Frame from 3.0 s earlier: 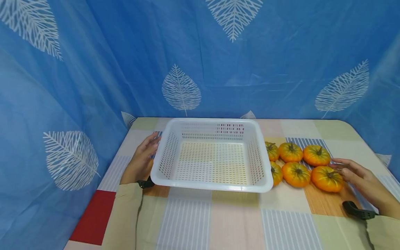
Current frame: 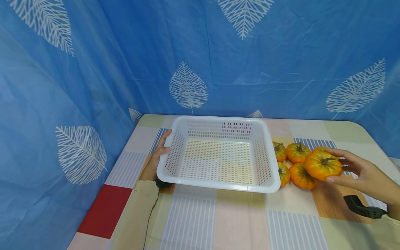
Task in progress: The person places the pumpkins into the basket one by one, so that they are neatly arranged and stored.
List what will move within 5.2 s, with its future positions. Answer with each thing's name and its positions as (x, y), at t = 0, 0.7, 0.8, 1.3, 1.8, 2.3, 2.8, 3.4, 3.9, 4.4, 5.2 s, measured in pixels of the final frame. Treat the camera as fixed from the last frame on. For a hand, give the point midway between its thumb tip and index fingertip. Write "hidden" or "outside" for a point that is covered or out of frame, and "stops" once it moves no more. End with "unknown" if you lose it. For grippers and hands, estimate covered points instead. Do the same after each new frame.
small orange pumpkin: (323, 165) (308, 158) (304, 157) (289, 153) (275, 149) (262, 146) (250, 143) (233, 140) (221, 138) (212, 136) (202, 139)
right hand: (327, 164) (314, 156) (311, 155) (295, 152) (280, 148) (266, 145) (253, 141) (235, 138) (223, 136) (214, 134) (203, 137)

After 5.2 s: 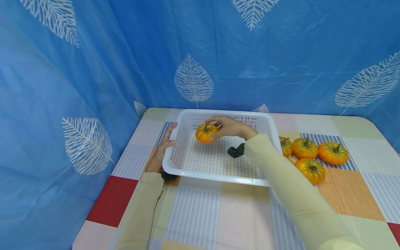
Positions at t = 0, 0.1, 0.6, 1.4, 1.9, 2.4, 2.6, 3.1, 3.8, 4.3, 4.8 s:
small orange pumpkin: (207, 133) (206, 133) (202, 137) (200, 138) stops
right hand: (209, 131) (207, 131) (204, 134) (201, 136) (201, 134) (202, 133) (204, 132) (205, 124) (205, 119) (211, 117) (221, 120)

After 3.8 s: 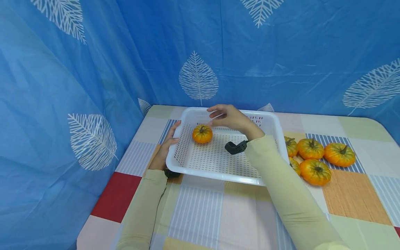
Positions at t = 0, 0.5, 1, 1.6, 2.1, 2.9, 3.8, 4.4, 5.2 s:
right hand: (210, 118) (216, 115) (226, 119) (246, 127) (263, 133) (284, 143) (302, 153) (309, 160) (321, 165)

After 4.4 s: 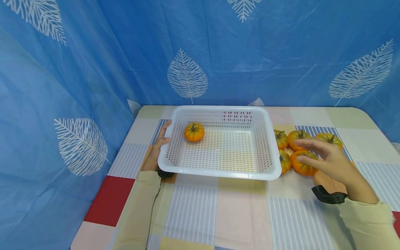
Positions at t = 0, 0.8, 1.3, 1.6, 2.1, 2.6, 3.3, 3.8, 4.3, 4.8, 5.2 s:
small orange pumpkin: (304, 163) (304, 163) (304, 163) (306, 163) (306, 162) (307, 162) (310, 159) (310, 158) (307, 156) (301, 156) (294, 154)
right hand: (299, 152) (310, 156) (312, 159) (311, 161) (311, 162) (311, 163) (314, 158) (313, 156) (312, 155) (307, 153) (298, 150)

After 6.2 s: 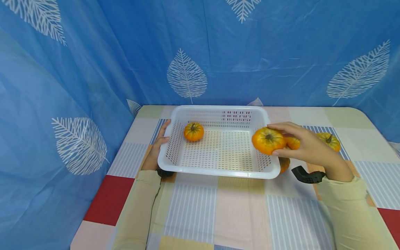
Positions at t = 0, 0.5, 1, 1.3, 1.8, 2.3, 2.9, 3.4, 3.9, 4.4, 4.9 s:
small orange pumpkin: (268, 140) (258, 138) (249, 135) (243, 134) (235, 132) (228, 130) (219, 128) (217, 126) (214, 130) (215, 133) (215, 134)
right hand: (273, 141) (264, 137) (254, 133) (248, 133) (239, 131) (232, 127) (224, 125) (220, 124) (218, 128) (218, 131) (217, 132)

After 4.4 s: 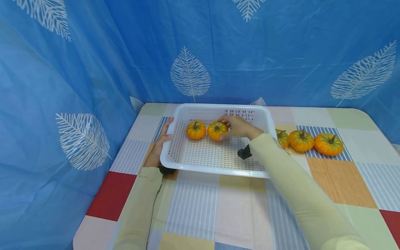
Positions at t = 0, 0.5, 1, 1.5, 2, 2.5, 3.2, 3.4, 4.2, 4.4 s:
right hand: (220, 130) (220, 130) (219, 130) (222, 127) (223, 124) (226, 118) (230, 113) (231, 114) (249, 116) (256, 118)

